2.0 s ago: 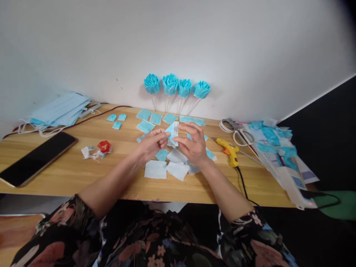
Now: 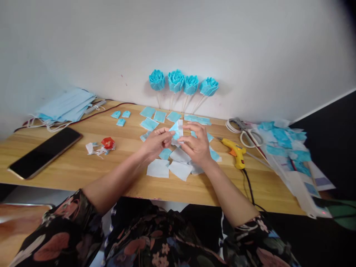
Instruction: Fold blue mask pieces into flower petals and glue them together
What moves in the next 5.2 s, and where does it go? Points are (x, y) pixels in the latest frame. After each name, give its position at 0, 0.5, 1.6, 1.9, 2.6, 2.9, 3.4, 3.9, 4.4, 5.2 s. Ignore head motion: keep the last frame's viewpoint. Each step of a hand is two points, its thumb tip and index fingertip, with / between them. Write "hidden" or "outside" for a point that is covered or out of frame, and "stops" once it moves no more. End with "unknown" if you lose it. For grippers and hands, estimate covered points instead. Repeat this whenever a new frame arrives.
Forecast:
folded blue mask piece: (177, 131) (178, 131) (181, 133) (181, 133) (182, 132) (181, 132) (182, 133) (183, 137) (184, 144) (178, 133)
left hand: (178, 131)/(169, 137) (177, 130)/(167, 136) (180, 135)/(175, 138) (180, 135)/(175, 139) (178, 131)/(175, 135) (176, 134)/(171, 140) (178, 135)/(174, 141) (180, 137)/(175, 141) (182, 140)/(176, 146) (176, 130)/(170, 136)
right hand: (180, 140)/(178, 142) (186, 138)/(182, 134) (178, 139)/(179, 137) (179, 137)/(179, 138) (181, 136)/(182, 137) (180, 137)/(180, 137) (181, 135)/(180, 136) (186, 133)/(182, 134) (188, 132)/(188, 137) (191, 133)/(189, 120)

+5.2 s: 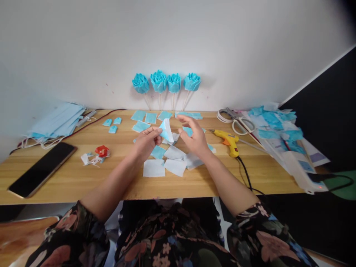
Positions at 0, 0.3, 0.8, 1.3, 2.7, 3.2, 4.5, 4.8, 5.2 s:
left hand: (164, 129)/(160, 136) (163, 128)/(161, 134) (166, 129)/(163, 136) (166, 129)/(161, 137) (168, 132)/(166, 133) (167, 132)/(162, 141) (168, 134)/(164, 139) stops
right hand: (179, 129)/(175, 118) (174, 135)/(167, 135) (172, 135)/(168, 138) (170, 135)/(170, 135) (171, 132)/(173, 121) (170, 133)/(170, 123) stops

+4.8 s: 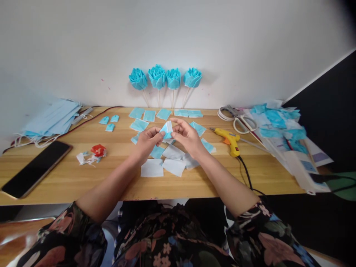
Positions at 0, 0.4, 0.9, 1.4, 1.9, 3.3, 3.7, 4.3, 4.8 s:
folded blue mask piece: (167, 131) (166, 132) (170, 139) (169, 139) (170, 139) (169, 138) (166, 136) stops
left hand: (166, 132)/(162, 138) (168, 134)/(162, 141) (172, 141)/(165, 146) (172, 141)/(164, 146) (173, 141)/(164, 146) (172, 139)/(164, 146) (168, 136)/(162, 142) (167, 134)/(162, 141) (167, 134)/(162, 139)
right hand: (171, 133)/(170, 120) (170, 133)/(168, 121) (171, 132)/(170, 135) (172, 132)/(170, 133) (172, 135)/(169, 121) (174, 134)/(165, 122) (176, 135)/(164, 122) (177, 133)/(169, 119) (177, 133)/(165, 121)

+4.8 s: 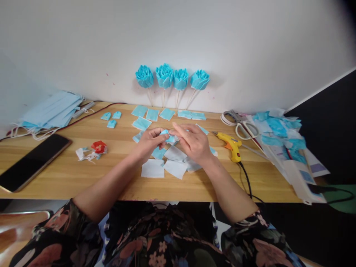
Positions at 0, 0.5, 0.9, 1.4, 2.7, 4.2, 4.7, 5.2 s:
folded blue mask piece: (169, 136) (168, 134) (170, 137) (172, 138) (171, 138) (174, 140) (174, 142) (171, 138)
right hand: (181, 135)/(172, 122) (182, 133)/(177, 120) (177, 138)/(169, 133) (184, 133)/(174, 132) (175, 138)/(172, 121) (179, 134)/(174, 122) (176, 136)/(172, 126) (179, 133)/(178, 129)

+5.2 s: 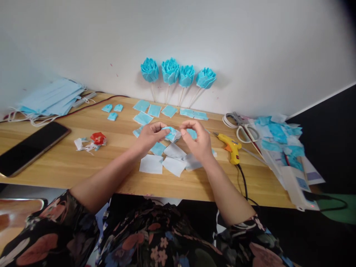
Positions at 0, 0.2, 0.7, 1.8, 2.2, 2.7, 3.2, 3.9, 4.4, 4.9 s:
left hand: (172, 130)/(167, 134) (171, 128)/(166, 133) (173, 131)/(168, 134) (175, 132)/(170, 135) (172, 130)/(171, 132) (172, 130)/(167, 133) (170, 126)/(169, 133) (172, 131)/(166, 136) (174, 133)/(168, 136) (173, 139)/(168, 139)
right hand: (181, 130)/(180, 126) (178, 135)/(176, 131) (179, 132)/(176, 134) (173, 134)/(173, 123) (174, 135)/(173, 123) (178, 131)/(175, 119) (176, 135)/(173, 121) (177, 132)/(176, 118) (177, 133)/(175, 118) (180, 133)/(178, 117)

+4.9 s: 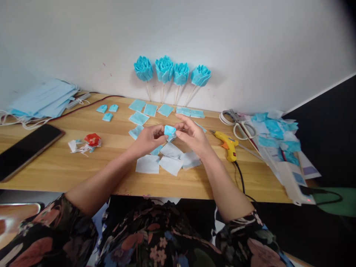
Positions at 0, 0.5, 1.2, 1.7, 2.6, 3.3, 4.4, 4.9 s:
left hand: (169, 138)/(164, 139) (171, 131)/(167, 134) (171, 136)/(165, 139) (170, 134)/(165, 138) (170, 139)/(164, 142) (170, 138)/(164, 140) (167, 131)/(164, 133) (167, 131)/(165, 135)

